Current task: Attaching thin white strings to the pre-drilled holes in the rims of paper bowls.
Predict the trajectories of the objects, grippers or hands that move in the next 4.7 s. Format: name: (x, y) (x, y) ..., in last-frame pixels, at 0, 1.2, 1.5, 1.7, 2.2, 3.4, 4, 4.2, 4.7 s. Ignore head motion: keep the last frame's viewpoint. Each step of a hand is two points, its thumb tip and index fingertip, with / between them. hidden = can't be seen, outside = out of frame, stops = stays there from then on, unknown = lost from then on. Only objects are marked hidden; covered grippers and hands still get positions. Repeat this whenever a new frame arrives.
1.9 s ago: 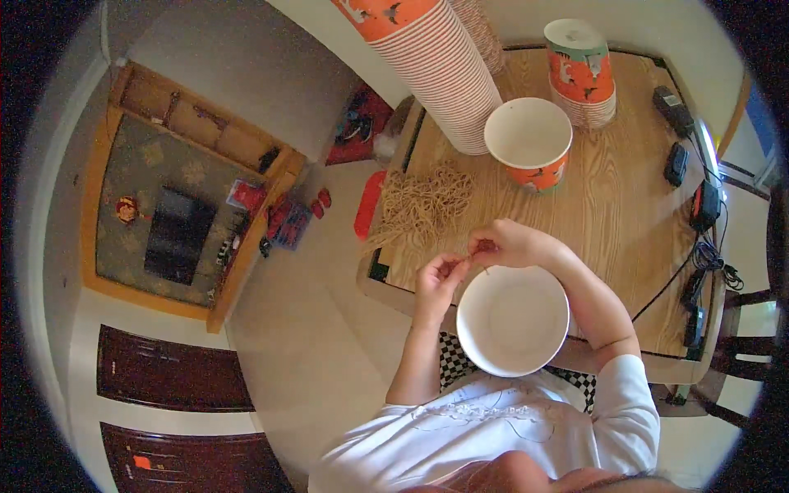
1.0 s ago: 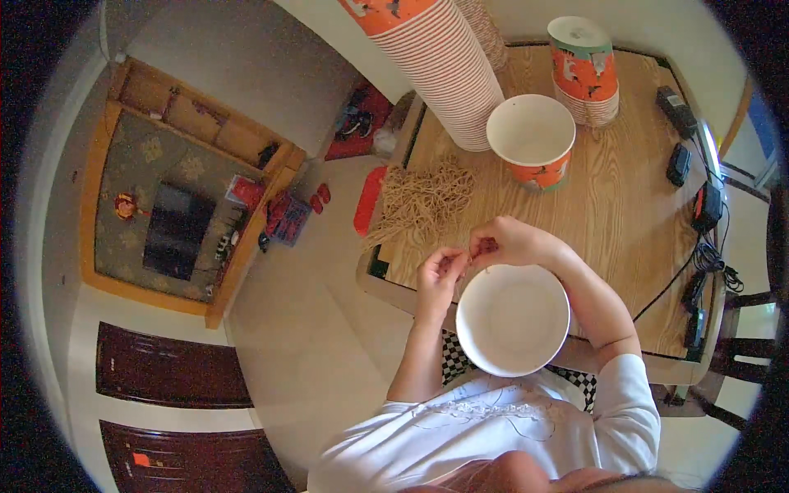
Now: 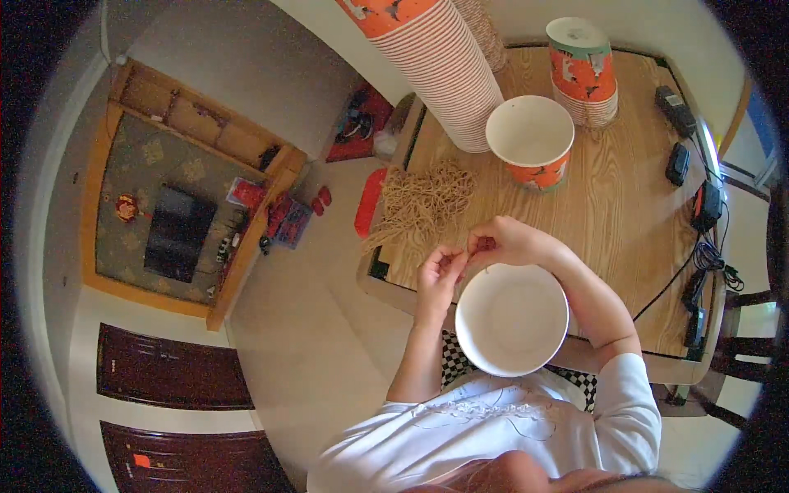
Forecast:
right hand: (476, 262)/(476, 254) (477, 259)/(476, 252) (475, 261)/(476, 254) (475, 261)/(477, 254) (476, 260)/(477, 256) (477, 257)/(477, 250) (481, 260)/(480, 253) (483, 249)/(479, 245) (482, 247)/(477, 241)

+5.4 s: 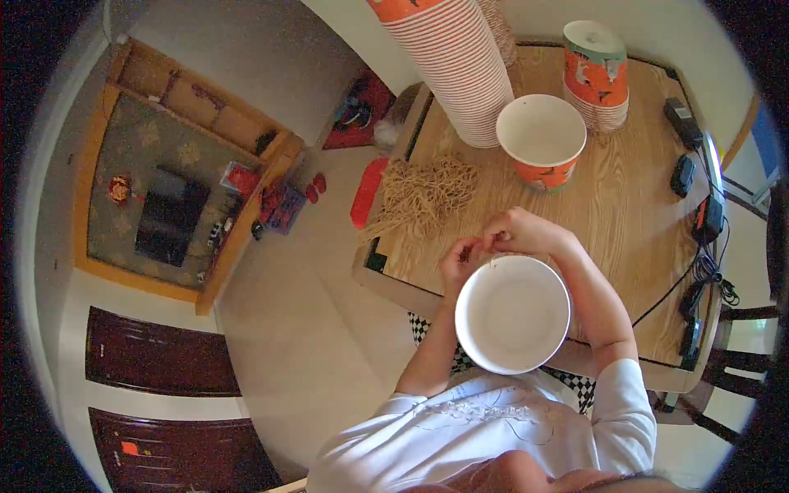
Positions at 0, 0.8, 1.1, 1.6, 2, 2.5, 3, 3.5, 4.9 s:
orange paper bowl with white interior: (513, 313) (516, 316) (520, 316) (517, 321) (507, 342) (508, 350) (509, 347) (507, 350) (503, 344)
thin pale string: (488, 253) (490, 253) (489, 255) (502, 261) (496, 282) (500, 290) (499, 289) (494, 291) (469, 285)
left hand: (478, 246)/(476, 241) (484, 251)/(482, 247) (480, 248)/(478, 245) (481, 245)/(479, 243) (501, 291)/(502, 274) (502, 297)/(498, 284) (499, 296)/(494, 288) (494, 294)/(492, 285) (454, 279)/(452, 276)
right hand: (495, 252)/(489, 247) (493, 255)/(490, 251) (493, 256)/(489, 253) (507, 269)/(502, 265) (503, 288)/(497, 284) (506, 293)/(499, 287) (505, 294)/(497, 288) (503, 298)/(497, 294) (513, 301)/(494, 284)

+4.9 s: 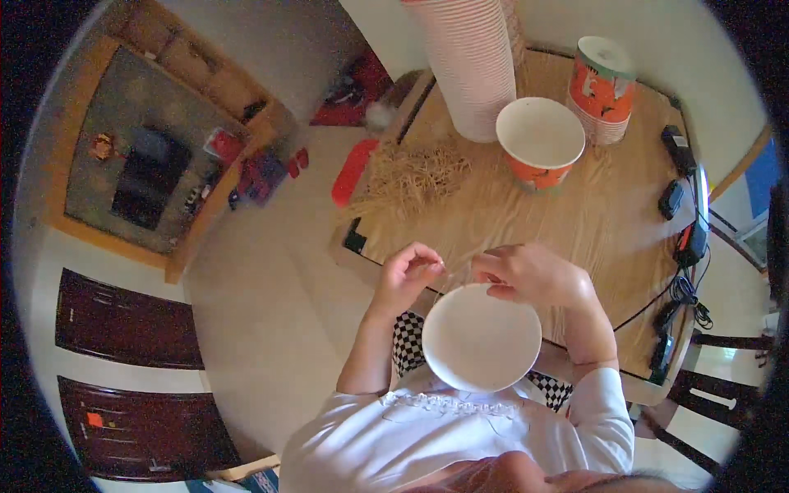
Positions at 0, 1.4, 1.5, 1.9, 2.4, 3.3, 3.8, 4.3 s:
orange paper bowl with white interior: (482, 336) (485, 247) (479, 260) (460, 284) stops
thin pale string: (454, 274) (401, 284) (391, 286) (426, 287) (440, 285) (424, 310) (457, 270) (443, 285)
left hand: (438, 266)/(437, 263) (386, 289)/(392, 270) (377, 284)/(384, 271) (437, 274)/(436, 268) (449, 283)/(450, 275) (439, 293)/(436, 243) (455, 269)/(453, 266) (450, 264)/(449, 262)
right hand: (496, 295)/(479, 275) (511, 224)/(515, 219) (515, 225)/(523, 224) (482, 280)/(486, 256) (472, 279)/(469, 251) (485, 269)/(487, 258) (480, 273)/(481, 261) (482, 267)/(476, 240)

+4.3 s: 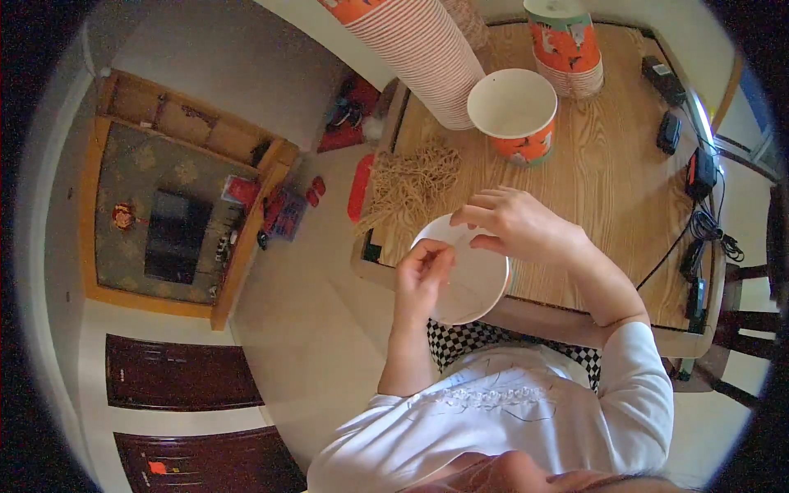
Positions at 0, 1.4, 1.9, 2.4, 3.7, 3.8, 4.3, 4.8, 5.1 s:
orange paper bowl with white interior: (460, 269) (457, 277) (457, 277) (456, 278) (496, 297) stops
thin pale string: (448, 274) (452, 288) (454, 288) (454, 287) (449, 299) (448, 293) stops
left hand: (449, 252)/(449, 250) (453, 239)/(447, 240) (454, 234)/(447, 235) (455, 232)/(448, 234) (442, 257)/(435, 247) (439, 254)/(434, 245) (454, 259)/(449, 254) (453, 259)/(449, 254) (438, 255)/(434, 251)
right hand: (477, 248)/(463, 223) (474, 228)/(472, 223) (473, 225)/(468, 222) (464, 223)/(462, 221) (474, 233)/(474, 219) (468, 254)/(464, 231) (472, 256)/(473, 247) (466, 253)/(468, 243) (478, 234)/(475, 223)

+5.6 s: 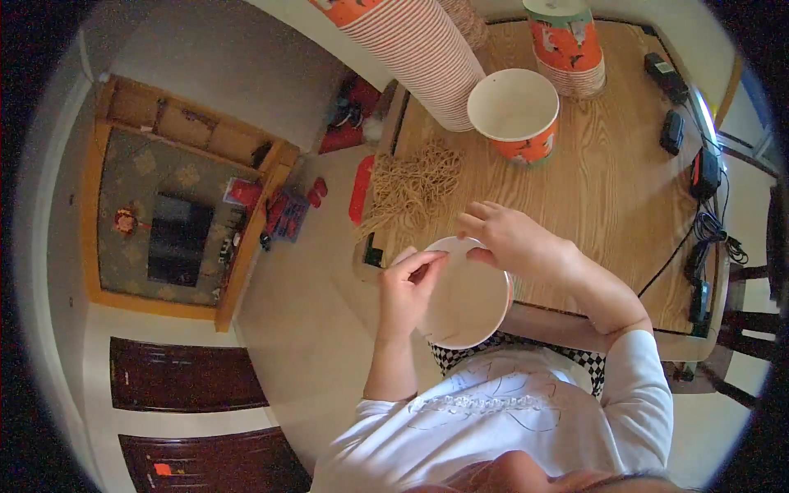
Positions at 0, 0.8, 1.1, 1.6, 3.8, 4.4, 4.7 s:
thin pale string: (434, 308) (453, 262) (458, 317) (458, 320) (472, 268) (484, 254) (483, 253)
left hand: (441, 261)/(442, 253) (452, 259)/(450, 254) (461, 272)/(458, 270) (465, 265)/(460, 265) (468, 274)/(462, 269) (475, 268)/(472, 262) (474, 266)/(470, 260)
right hand: (471, 258)/(453, 225) (470, 257)/(470, 246) (487, 252)/(486, 242) (487, 259)/(485, 250) (490, 244)/(492, 236) (494, 252)/(491, 244) (495, 252)/(490, 245)

